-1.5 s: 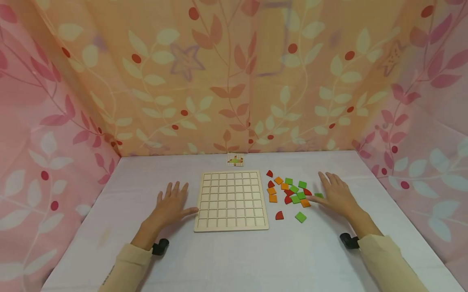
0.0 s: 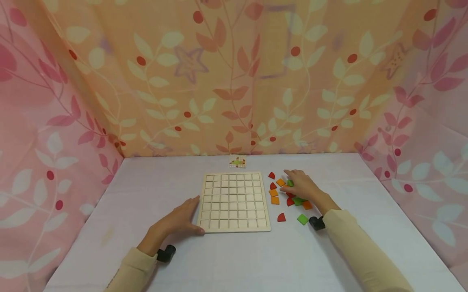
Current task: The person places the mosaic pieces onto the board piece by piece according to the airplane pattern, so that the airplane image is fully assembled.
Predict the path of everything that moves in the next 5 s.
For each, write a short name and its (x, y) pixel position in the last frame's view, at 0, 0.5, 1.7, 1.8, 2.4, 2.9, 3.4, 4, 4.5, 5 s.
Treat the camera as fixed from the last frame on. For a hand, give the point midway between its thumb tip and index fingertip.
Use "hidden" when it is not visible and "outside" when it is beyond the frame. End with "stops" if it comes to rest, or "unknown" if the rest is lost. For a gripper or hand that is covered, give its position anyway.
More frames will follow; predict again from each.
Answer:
orange square tile: (281, 182) (281, 183) (268, 188) (266, 189) (258, 197) stops
right hand: (282, 181) (278, 185) (266, 189) (264, 191) (256, 198) (256, 199) (256, 199) (262, 192) (276, 181) (277, 179)

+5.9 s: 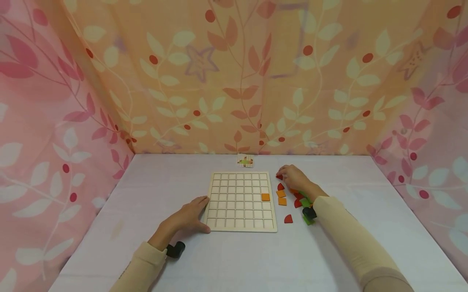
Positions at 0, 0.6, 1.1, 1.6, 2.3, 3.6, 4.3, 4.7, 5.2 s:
red quarter-circle tile: (279, 176) (279, 176) (280, 175) (281, 175) (277, 176) (267, 183) (265, 187) stops
right hand: (280, 178) (278, 179) (277, 179) (277, 179) (273, 180) (262, 187) (260, 191) stops

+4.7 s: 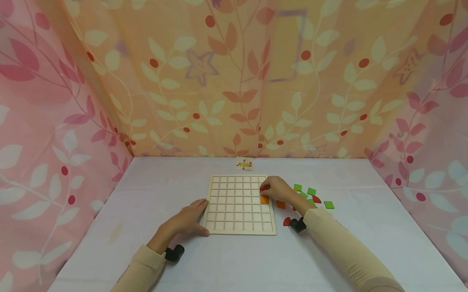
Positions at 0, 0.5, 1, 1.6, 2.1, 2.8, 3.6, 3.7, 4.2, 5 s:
right hand: (260, 193) (259, 194) (259, 197) (260, 193) (272, 184) (287, 185) (284, 188) (282, 189) (277, 191) (279, 187)

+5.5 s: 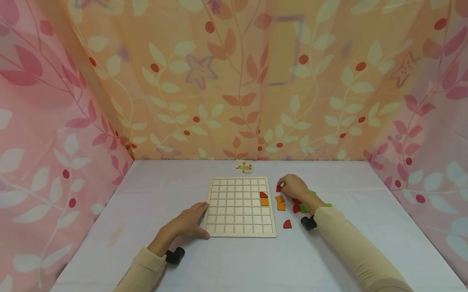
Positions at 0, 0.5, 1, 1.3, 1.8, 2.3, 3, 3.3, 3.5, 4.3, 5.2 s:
red quarter-circle tile: (279, 189) (278, 187) (278, 187) (278, 187) (279, 187) (278, 189) (273, 197) (270, 202) (269, 202) (265, 208) (264, 210)
right hand: (280, 189) (278, 193) (277, 191) (276, 190) (276, 189) (275, 192) (271, 200) (268, 206) (266, 207) (261, 213) (264, 209)

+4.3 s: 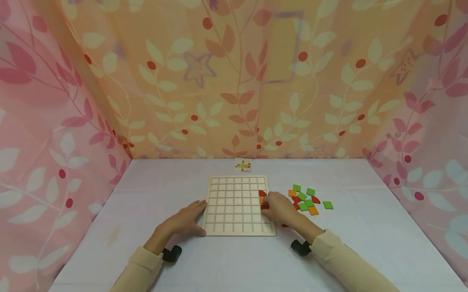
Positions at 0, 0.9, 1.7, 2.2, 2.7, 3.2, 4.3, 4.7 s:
right hand: (260, 212) (263, 208) (277, 195) (277, 198) (278, 198) (277, 199) (276, 195) (274, 194)

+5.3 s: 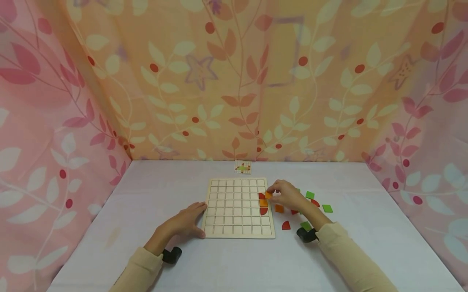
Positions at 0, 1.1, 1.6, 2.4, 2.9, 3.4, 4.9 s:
orange square tile: (268, 195) (256, 202) stops
right hand: (267, 197) (254, 205) (252, 206) (252, 206) (252, 206) (264, 195) (278, 211)

